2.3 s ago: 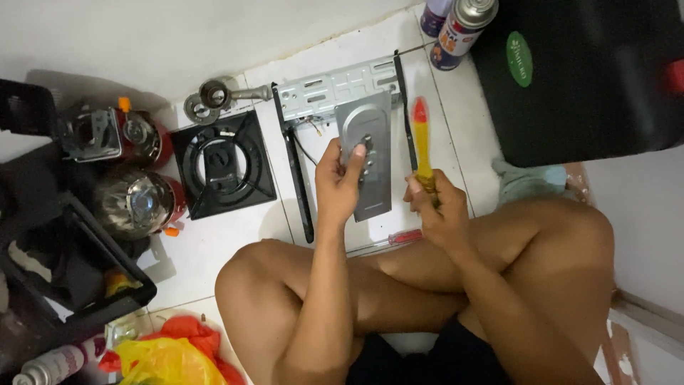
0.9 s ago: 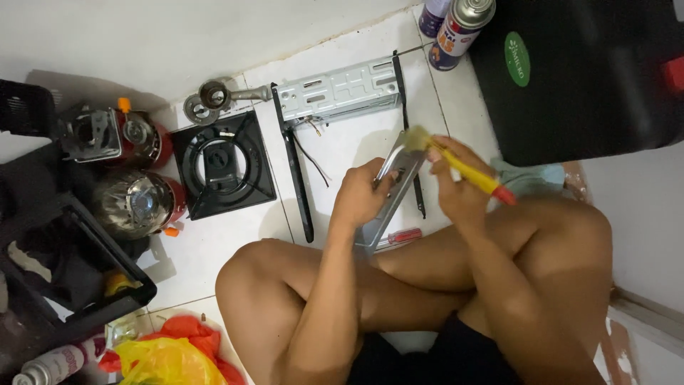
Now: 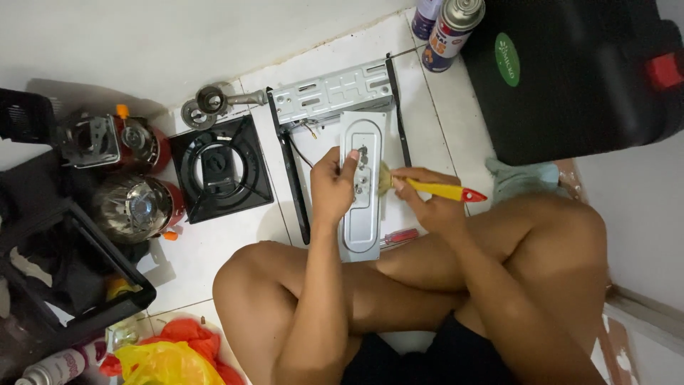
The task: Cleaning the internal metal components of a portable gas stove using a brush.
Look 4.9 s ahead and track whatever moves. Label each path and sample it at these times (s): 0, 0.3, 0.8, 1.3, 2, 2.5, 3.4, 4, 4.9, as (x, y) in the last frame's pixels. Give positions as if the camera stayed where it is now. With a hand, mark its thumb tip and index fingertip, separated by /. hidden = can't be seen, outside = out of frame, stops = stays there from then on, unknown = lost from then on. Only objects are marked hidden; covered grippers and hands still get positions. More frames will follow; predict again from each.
silver metal cover plate: (362, 186) (369, 194) (361, 188) (351, 179) (329, 172) (364, 187) (386, 192) (382, 196) (361, 182)
yellow brush with red tip: (432, 188) (446, 170) (432, 186) (409, 201) (412, 195) (428, 186) (472, 172) (474, 166) (437, 183)
left hand: (351, 155)/(360, 159) (366, 164)/(372, 168) (346, 154)/(358, 156) (330, 150)/(344, 154) (302, 154)/(312, 151) (350, 152)/(360, 154) (383, 162)/(389, 170) (376, 161)/(382, 167) (345, 150)/(354, 155)
right hand: (397, 183)/(390, 176) (414, 160)/(411, 149) (396, 180)/(390, 172) (387, 214)/(382, 217) (393, 208)/(388, 213) (399, 191)/(394, 194) (445, 155)/(440, 150) (447, 150)/(441, 147) (403, 181)/(401, 179)

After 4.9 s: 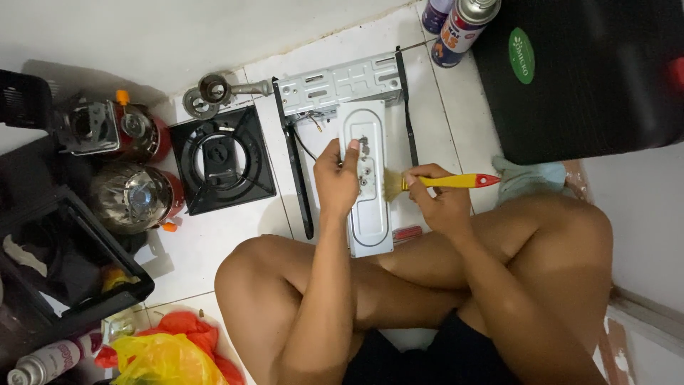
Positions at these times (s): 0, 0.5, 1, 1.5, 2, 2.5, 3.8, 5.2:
silver metal cover plate: (366, 179) (360, 181) (386, 199) (379, 191) (354, 172) (338, 165) (367, 186) (343, 193)
yellow brush with red tip: (442, 182) (427, 187) (472, 156) (448, 171) (423, 189) (422, 187) (410, 202) (445, 152)
left hand: (350, 146)/(359, 150) (346, 145)/(354, 148) (383, 162)/(388, 164) (371, 153)/(377, 154) (331, 142)/(340, 142) (317, 140)/(321, 133) (356, 145)/(362, 166) (343, 172)/(330, 165)
right hand: (409, 178)/(406, 176) (397, 186)/(393, 185) (442, 145)/(441, 139) (416, 166)/(413, 160) (393, 190)/(387, 185) (394, 196)/(390, 191) (384, 194)/(379, 183) (436, 154)/(439, 142)

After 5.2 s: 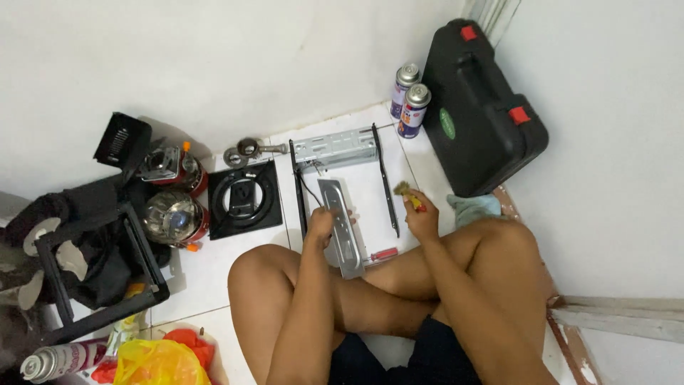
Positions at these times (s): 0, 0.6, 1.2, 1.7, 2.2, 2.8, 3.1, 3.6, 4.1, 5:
silver metal cover plate: (341, 228) (343, 222) (347, 225) (356, 212) (342, 208) (327, 200) (344, 202) (349, 198) (337, 188) (341, 223)
yellow brush with red tip: (411, 198) (418, 198) (370, 269) (379, 238) (370, 234) (355, 245) (362, 235) (384, 201) (362, 211) (371, 267)
left hand: (341, 208)/(333, 209) (344, 199)/(324, 206) (350, 198)/(337, 203) (358, 197)/(368, 215) (336, 192)/(351, 198) (325, 188)/(335, 196) (346, 191)/(355, 206) (353, 195)/(355, 199) (340, 184)/(344, 186) (335, 211)/(355, 214)
right hand: (405, 198)/(407, 192) (413, 198)/(412, 192) (359, 264)/(362, 263) (374, 240)/(366, 224) (364, 238)/(355, 226) (353, 250)/(347, 244) (353, 241)/(345, 225) (376, 204)/(376, 192) (355, 214)/(352, 201) (362, 270)/(356, 261)

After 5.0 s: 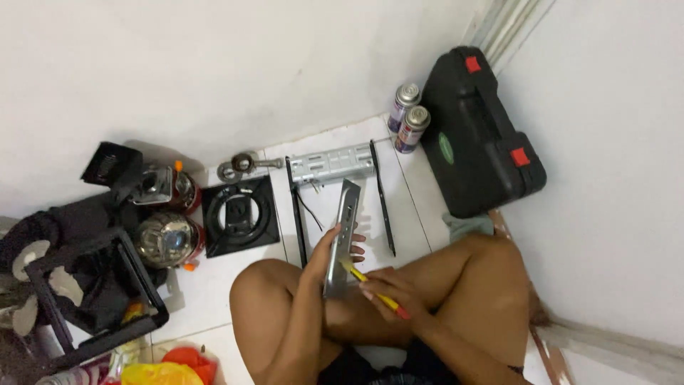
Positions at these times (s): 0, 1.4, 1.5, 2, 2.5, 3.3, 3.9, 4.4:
silver metal cover plate: (342, 238) (351, 257) (335, 237) (286, 195) (240, 146) (236, 147) (239, 159) (239, 159)
yellow brush with red tip: (376, 291) (463, 236) (452, 256) (447, 252) (447, 250) (460, 260) (446, 252) (445, 233)
left hand: (336, 226)/(355, 226) (331, 244)/(350, 248) (312, 234)/(324, 232) (281, 203)/(274, 190) (238, 146)/(234, 152) (235, 136)/(232, 141) (275, 153)/(275, 150) (315, 212)/(301, 208)
right hand: (367, 293)/(361, 286) (436, 246)/(446, 243) (426, 261)/(447, 251) (423, 258)/(425, 253) (427, 251)/(432, 249) (444, 297)/(455, 286) (417, 242)/(433, 235) (437, 241)/(432, 233)

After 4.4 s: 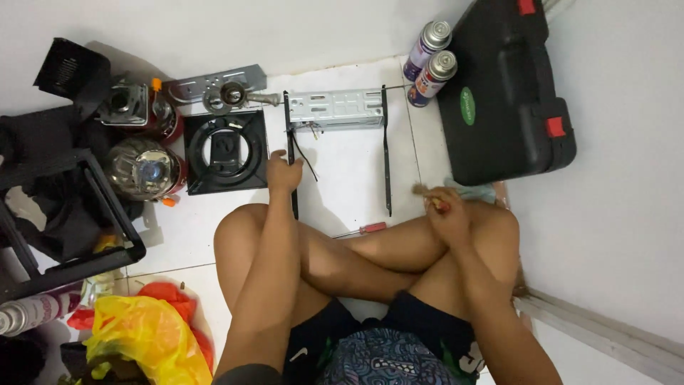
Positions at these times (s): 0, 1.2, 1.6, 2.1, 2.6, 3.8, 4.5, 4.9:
yellow brush with red tip: (430, 197) (435, 169) stops
silver stove frame with black rails: (336, 110) (336, 110) (336, 110) (338, 103) (365, 109) (389, 129) (388, 121) (390, 121)
red-handled screwdriver: (364, 229) (364, 229) (365, 229) (401, 208) (449, 202) (435, 152) (423, 148) (423, 148)
left hand: (298, 158)/(282, 152) (324, 166)/(317, 149) (362, 203)/(358, 189) (357, 202)/(357, 183) (349, 210)/(355, 186) (382, 170)/(380, 167) (381, 167)/(384, 161) (382, 167)/(385, 161)
right hand: (427, 205)/(424, 197) (373, 234)/(378, 224) (374, 231)/(378, 225) (416, 212)/(413, 200) (465, 194)/(470, 194) (461, 142)/(445, 133) (437, 133)/(425, 128) (437, 133)/(426, 126)

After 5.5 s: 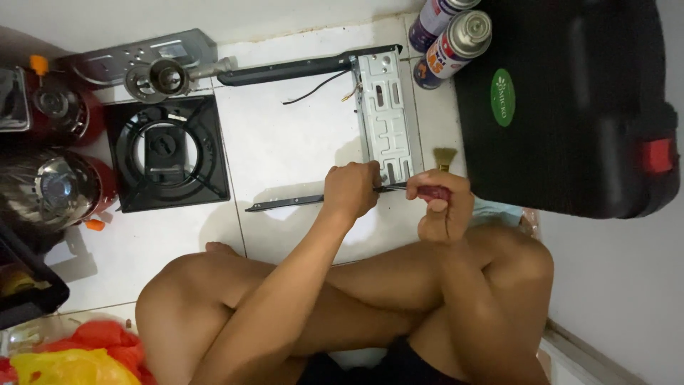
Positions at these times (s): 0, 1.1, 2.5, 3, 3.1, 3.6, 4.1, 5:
right hand: (442, 202)/(423, 179) (448, 203)/(438, 180) (464, 178)/(428, 190) (448, 196)/(446, 186) (451, 186)/(443, 181) (446, 189)/(416, 188) (462, 198)/(438, 179) (434, 186)/(416, 180)

